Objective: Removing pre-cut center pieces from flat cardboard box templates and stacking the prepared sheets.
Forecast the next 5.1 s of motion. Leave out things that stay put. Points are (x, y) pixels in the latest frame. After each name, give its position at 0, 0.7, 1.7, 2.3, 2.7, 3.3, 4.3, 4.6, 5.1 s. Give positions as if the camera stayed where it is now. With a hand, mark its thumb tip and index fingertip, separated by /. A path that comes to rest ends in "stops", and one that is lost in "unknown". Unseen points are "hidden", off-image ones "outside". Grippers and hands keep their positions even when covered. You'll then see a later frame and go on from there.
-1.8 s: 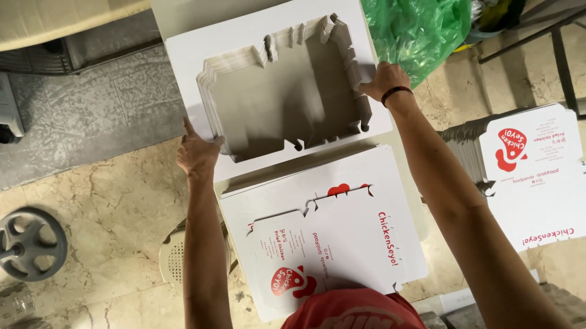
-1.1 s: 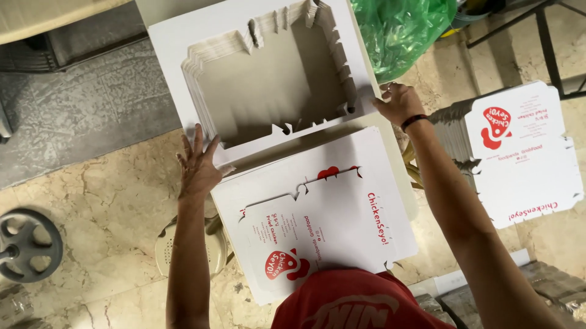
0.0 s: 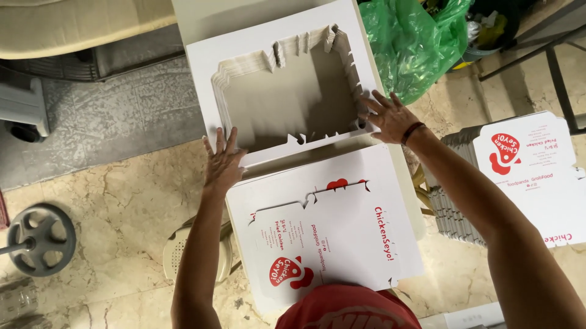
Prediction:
die-cut ChickenSeyo box blank: (331, 245) (323, 248) (523, 204) (528, 183) (513, 177) (534, 184) (521, 178) stops
die-cut ChickenSeyo box blank: hidden hidden (343, 219) (343, 219) (343, 219) (343, 219) (326, 220) (318, 218) (314, 218)
left hand: (246, 170)/(246, 150) (286, 271)/(255, 261) (482, 144)/(495, 129) (498, 137)/(483, 124) (495, 135)/(482, 124) (532, 231)/(494, 222) (253, 215)/(233, 198) (240, 194)/(225, 176) (233, 184)/(229, 176)
right hand: (372, 136)/(366, 118) (377, 244)/(385, 225) (563, 271)/(560, 269) outside (567, 216)/(571, 208) outside (408, 252)/(415, 243) (404, 252)/(412, 244) (398, 253)/(411, 246)

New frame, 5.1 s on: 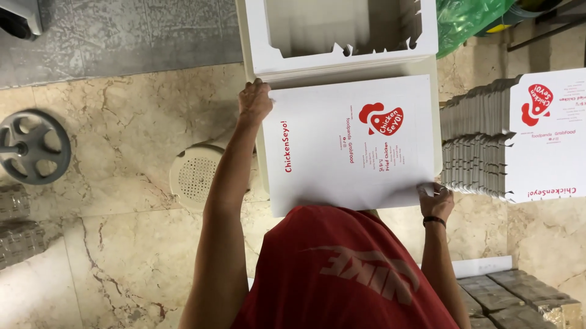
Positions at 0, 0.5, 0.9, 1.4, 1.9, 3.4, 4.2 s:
die-cut ChickenSeyo box blank: (350, 144) (349, 143) (351, 143) (352, 146) (351, 145) (350, 175) (346, 175)
left hand: (273, 99)/(269, 91) (271, 99)/(266, 92) (270, 100)/(267, 90) (274, 99)/(270, 86) (276, 100)/(278, 92) (281, 227)/(268, 216) (403, 191)/(392, 157)
right hand: (422, 189)/(435, 185) (421, 189)/(435, 184) (422, 188)/(435, 184) (422, 189)/(435, 185) (422, 190)/(435, 185) (430, 214)/(429, 210) (413, 210)/(413, 211)

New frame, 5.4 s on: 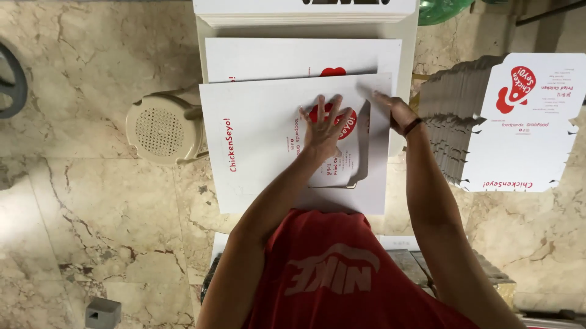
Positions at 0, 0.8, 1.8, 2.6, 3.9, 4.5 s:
left hand: (338, 155)/(352, 111) (322, 165)/(338, 136) (292, 170)/(321, 150) (292, 170)/(322, 151) (258, 174)/(287, 173) (260, 189)/(282, 183)
right hand: (379, 90)/(376, 96) (414, 140)/(418, 140) (341, 206)/(332, 193) (335, 207)/(335, 197) (314, 193)/(309, 187) (288, 211)/(285, 203)

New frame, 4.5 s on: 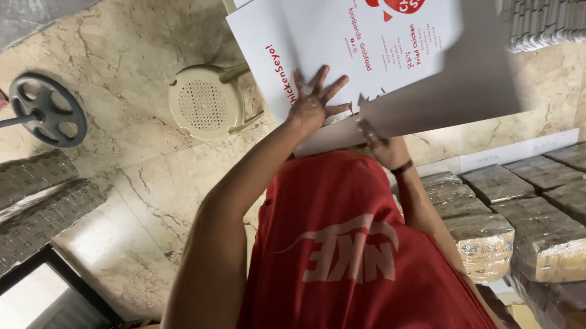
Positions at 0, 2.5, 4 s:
die-cut ChickenSeyo box blank: (353, 50) (360, 39) (373, 28)
left hand: (326, 120)/(351, 105) (288, 125)/(269, 110) (459, 25)/outside
right hand: (369, 130)/(363, 122) outside outside/(488, 1)

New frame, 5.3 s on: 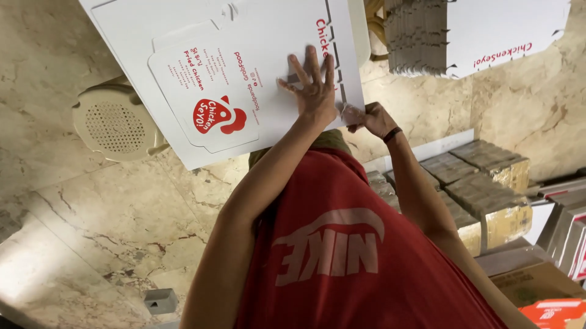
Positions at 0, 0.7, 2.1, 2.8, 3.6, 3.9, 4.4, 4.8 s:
left hand: (335, 111)/(330, 54) (319, 115)/(330, 62) (300, 108)/(320, 71) (312, 133)/(306, 79) (287, 128)/(283, 78) (269, 127)/(273, 83) (274, 132)/(272, 81) (248, 115)/(271, 75)
right hand: (347, 115)/(349, 126) (330, 110)/(327, 123) (330, 113)/(327, 112) (314, 127)/(310, 132) (286, 128)/(292, 146) (275, 130)/(272, 144) (277, 131)/(273, 140) (278, 130)/(265, 145)

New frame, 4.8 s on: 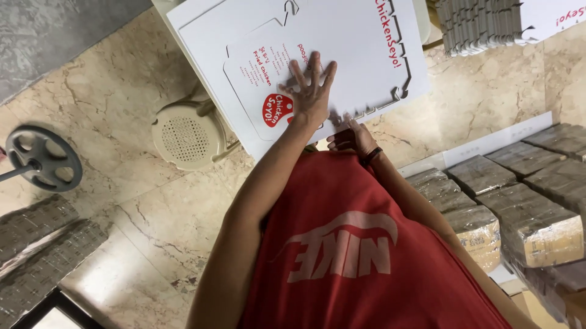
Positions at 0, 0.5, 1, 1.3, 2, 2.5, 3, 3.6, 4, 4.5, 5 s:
die-cut ChickenSeyo box blank: (314, 69) (315, 67) (319, 65) (316, 61) (318, 65) (323, 61) (323, 61) (323, 61) (323, 61) (321, 54) (429, 38)
left hand: (313, 103)/(334, 61) (319, 105)/(336, 62) (277, 130)/(237, 118) (275, 115)/(233, 116) (262, 122)/(233, 121) (202, 73)/(155, 72) outside outside (206, 6)/outside (278, 83)/(245, 80) (355, 36)/(345, 2)
right hand: (346, 111)/(331, 130) (338, 116)/(332, 140) (409, 34)/(417, 28) (394, 23)/(410, 18) (401, 25)/outside outside outside outside outside (391, 18)/(395, 1) (526, 25)/(526, 22)

